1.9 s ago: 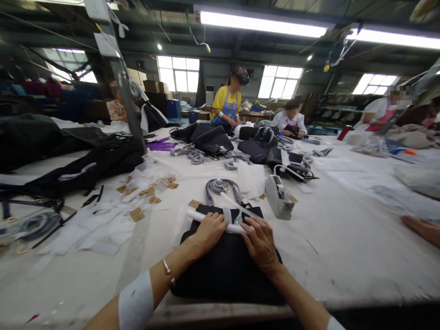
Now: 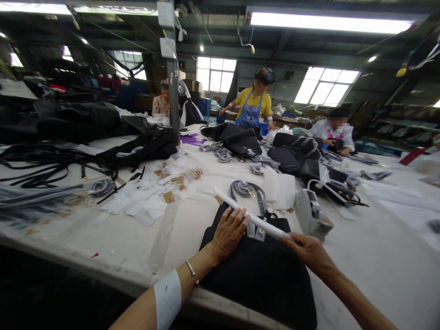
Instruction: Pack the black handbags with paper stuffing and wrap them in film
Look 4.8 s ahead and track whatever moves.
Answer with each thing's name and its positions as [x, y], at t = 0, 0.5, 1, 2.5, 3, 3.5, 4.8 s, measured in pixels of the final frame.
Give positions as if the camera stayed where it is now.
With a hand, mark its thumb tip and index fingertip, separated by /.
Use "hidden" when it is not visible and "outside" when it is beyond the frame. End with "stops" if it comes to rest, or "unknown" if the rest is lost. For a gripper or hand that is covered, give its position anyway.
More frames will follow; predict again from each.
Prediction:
white paper stuffing roll: [253, 218] [253, 231] [254, 233] [247, 236] hidden hidden hidden
left hand: [245, 230]/[250, 217] [241, 228]/[243, 226] [242, 231]/[242, 231] [252, 247]/[245, 238] [234, 231]/[226, 229] [228, 228]/[219, 228] [223, 225]/[213, 226]
right hand: [282, 238]/[288, 249] [301, 245]/[302, 251] [288, 242]/[281, 234] [278, 251]/[282, 250] [278, 249]/[282, 251] [283, 246]/[285, 253] [312, 280]/[304, 272]

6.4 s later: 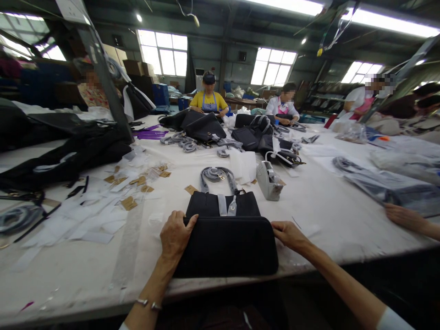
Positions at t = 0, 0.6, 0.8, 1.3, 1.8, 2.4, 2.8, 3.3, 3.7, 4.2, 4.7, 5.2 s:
black handbag with wrapped handles: [225, 233] [226, 233] [226, 233] [226, 234] [224, 233] [223, 213] [186, 182] [191, 224] [199, 229] [199, 230] [204, 235] [204, 237]
white paper stuffing roll: hidden hidden hidden [236, 203] [297, 197] [295, 197] [261, 174] [249, 177] stops
left hand: [194, 214]/[185, 219] [194, 216]/[186, 219] [194, 216]/[187, 219] [195, 220]/[198, 216] [221, 282]/[221, 232] [220, 225]/[226, 213] [166, 178]/[164, 175] [181, 241]/[181, 233] [150, 253]/[153, 251] [156, 242]/[151, 217] [165, 208]/[161, 218] [170, 211]/[164, 219]
right hand: [268, 228]/[271, 237] [268, 228]/[265, 231] [268, 228]/[264, 227] [279, 204]/[275, 202] [298, 219]/[294, 223] [298, 220]/[293, 217] [275, 204]/[271, 208] [241, 213]/[232, 205] [253, 235]/[232, 231] [248, 241]/[233, 237] [250, 237]/[242, 218] [243, 238]/[239, 222]

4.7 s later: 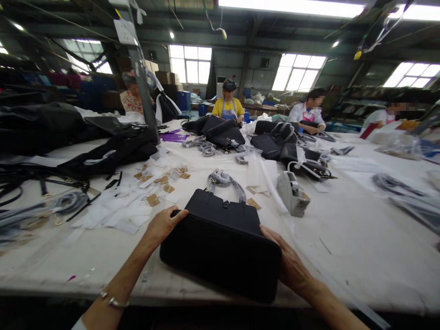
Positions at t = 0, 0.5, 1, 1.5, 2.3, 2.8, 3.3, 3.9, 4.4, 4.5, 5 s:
left hand: [186, 209]/[181, 217] [191, 212]/[184, 219] [186, 228]/[182, 232] [185, 227]/[181, 220] [196, 199]/[196, 207] [198, 194]/[193, 203] [195, 200]/[189, 210] [234, 205]/[234, 208] [229, 200]/[230, 204] [228, 200]/[229, 204] [224, 203]/[223, 202]
right hand: [270, 252]/[263, 230] [263, 252]/[258, 234] [256, 226]/[254, 229] [225, 249]/[219, 233] [224, 249]/[216, 233] [223, 250]/[216, 234] [221, 238]/[215, 230] [225, 237]/[220, 235] [252, 216]/[252, 221] [250, 214]/[248, 218] [242, 216]/[242, 219]

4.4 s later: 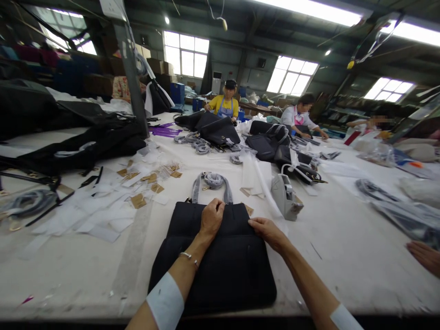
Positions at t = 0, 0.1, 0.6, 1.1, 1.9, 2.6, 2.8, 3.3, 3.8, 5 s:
left hand: [223, 204]/[224, 208] [222, 203]/[223, 208] [217, 207]/[217, 205] [222, 211]/[222, 207] [223, 215]/[224, 210] stops
right hand: [247, 222]/[246, 227] [245, 220]/[242, 224] [236, 221]/[235, 224] [245, 208]/[244, 205] [246, 208]/[244, 205] [233, 190]/[236, 193] [231, 194]/[235, 198] [239, 188]/[241, 191] [237, 199]/[241, 199] [236, 199]/[236, 199]

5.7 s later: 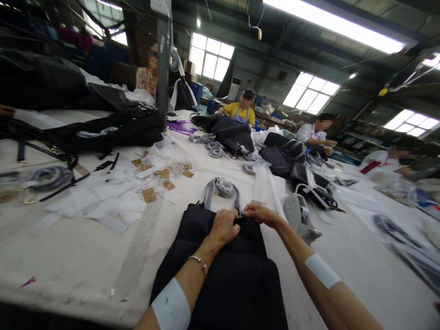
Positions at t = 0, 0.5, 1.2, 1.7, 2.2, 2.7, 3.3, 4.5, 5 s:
black handbag with wrapped handles: [220, 268] [219, 268] [218, 269] [220, 271] [225, 272] [225, 272] [225, 272] [229, 277] [228, 271]
white paper stuffing roll: [278, 199] [278, 199] [278, 199] [278, 199] [278, 199] [278, 199] [303, 194] hidden hidden
left hand: [235, 225]/[238, 221] [234, 218]/[233, 211] [211, 199]/[213, 195] [220, 230]/[221, 223] [195, 245]/[202, 228] [210, 264]/[220, 248] [214, 256]/[223, 241] [223, 253]/[215, 245] [200, 238]/[190, 234]
right hand: [242, 215]/[245, 216] [244, 212]/[244, 217] [231, 231]/[228, 219] [231, 230]/[228, 220] [226, 253]/[226, 232] [252, 237]/[248, 229] [292, 204]/[289, 201] [241, 253]/[248, 265] [260, 258]/[260, 262]

